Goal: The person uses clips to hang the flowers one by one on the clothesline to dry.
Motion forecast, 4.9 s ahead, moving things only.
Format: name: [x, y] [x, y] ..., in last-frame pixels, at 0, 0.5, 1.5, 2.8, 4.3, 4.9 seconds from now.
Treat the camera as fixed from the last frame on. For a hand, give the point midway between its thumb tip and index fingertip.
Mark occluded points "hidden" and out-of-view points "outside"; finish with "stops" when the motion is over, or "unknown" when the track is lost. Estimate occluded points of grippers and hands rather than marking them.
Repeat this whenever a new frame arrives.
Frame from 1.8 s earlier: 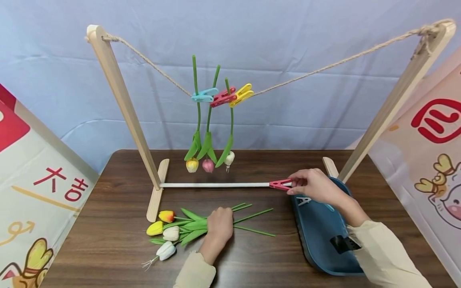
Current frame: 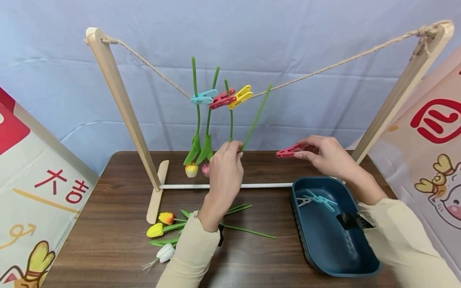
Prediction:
red clothespin: [288, 152] [282, 123] [264, 91] stops
pale pink tulip: [241, 150] [240, 141] [240, 135] [245, 130] [247, 126] [247, 126]
left hand: [248, 150] [246, 144] [245, 138] [249, 134] [239, 168] [236, 176]
right hand: [301, 150] [297, 120] [277, 85] [280, 93] [309, 201] [307, 207]

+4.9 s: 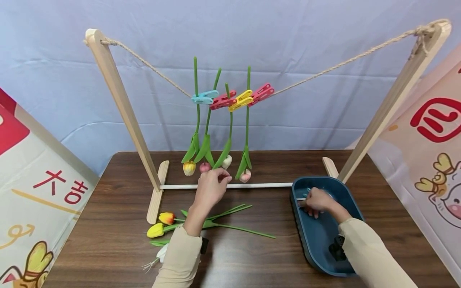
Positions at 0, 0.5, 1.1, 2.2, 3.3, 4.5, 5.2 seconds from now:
gray clothespin: [302, 202] [305, 202] [280, 190] [258, 193] [292, 189] [302, 171] [297, 127]
orange-red tulip: [217, 225] [217, 225] [217, 225] [217, 225] [215, 223] [248, 151] [253, 144]
left hand: [237, 177] [235, 181] [258, 187] [253, 196] [229, 219] [254, 151] [260, 141]
right hand: [308, 207] [317, 206] [293, 191] [273, 194] [304, 189] [315, 170] [312, 126]

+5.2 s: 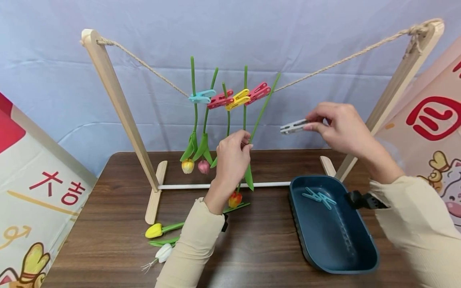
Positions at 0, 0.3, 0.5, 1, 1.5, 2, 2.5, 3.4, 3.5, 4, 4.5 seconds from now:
gray clothespin: [294, 126] [288, 98] [288, 85] [289, 78] [277, 91] [272, 94] [276, 90] stops
orange-red tulip: [250, 143] [250, 142] [250, 142] [250, 139] [251, 135] [254, 133] [255, 131] [256, 126] stops
left hand: [258, 140] [257, 139] [257, 139] [256, 137] [258, 133] [261, 132] [260, 132] [247, 153] [246, 155] [240, 170] [232, 181]
right hand: [309, 125] [305, 97] [306, 83] [308, 70] [292, 84] [287, 87] [296, 93] [314, 162] [315, 167] [332, 194] [332, 203]

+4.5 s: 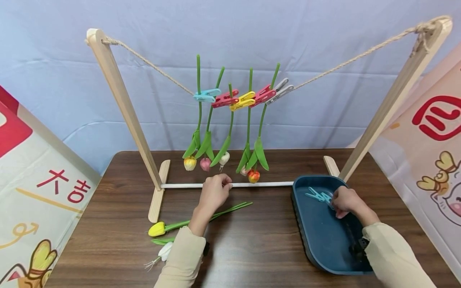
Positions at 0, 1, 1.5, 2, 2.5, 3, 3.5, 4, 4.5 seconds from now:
light blue clothespin: [328, 199] [315, 190] [277, 196] [267, 198] [261, 188] [263, 187] [273, 190] [277, 194] [279, 194]
yellow tulip: [189, 222] [189, 222] [189, 222] [189, 222] [189, 222] [189, 222] [189, 222] [201, 219] [202, 219]
left hand: [236, 183] [244, 191] [267, 195] [266, 196] [256, 187] [251, 191] [219, 210] stops
right hand: [338, 206] [327, 197] [294, 202] [284, 205] [274, 190] [278, 189] [286, 191] [290, 194] [293, 196]

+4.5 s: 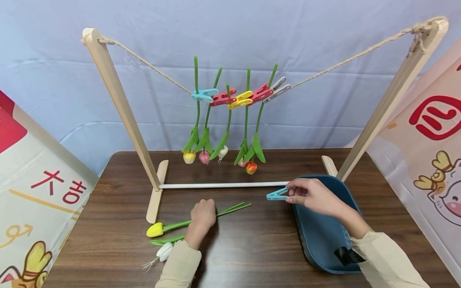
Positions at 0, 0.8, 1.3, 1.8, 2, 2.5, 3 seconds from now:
light blue clothespin: [277, 194] [290, 186] [296, 165] [300, 144] [302, 135] [306, 107] [311, 74]
yellow tulip: [200, 219] [215, 191] [239, 168] [252, 157] [255, 154] [257, 148] [258, 146]
left hand: [217, 211] [228, 186] [250, 166] [262, 155] [264, 151] [265, 142] [266, 141]
right hand: [291, 196] [305, 186] [311, 165] [317, 143] [319, 134] [326, 105] [333, 71]

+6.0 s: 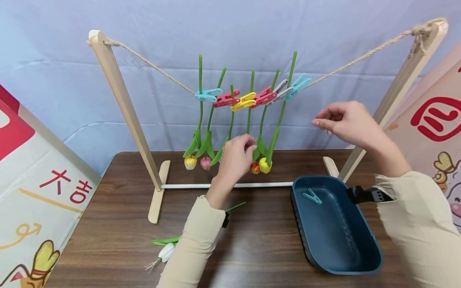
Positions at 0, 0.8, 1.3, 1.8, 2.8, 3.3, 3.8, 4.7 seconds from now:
light blue clothespin: [313, 197] [313, 197] [313, 197] [304, 192] [288, 184] [264, 191] stops
left hand: [262, 144] [244, 173] [237, 188] [233, 194] [250, 198] [261, 199] [259, 198] [252, 197]
right hand: [318, 123] [321, 180] [313, 194] [313, 197] [300, 183] [280, 189] [273, 187] [274, 190]

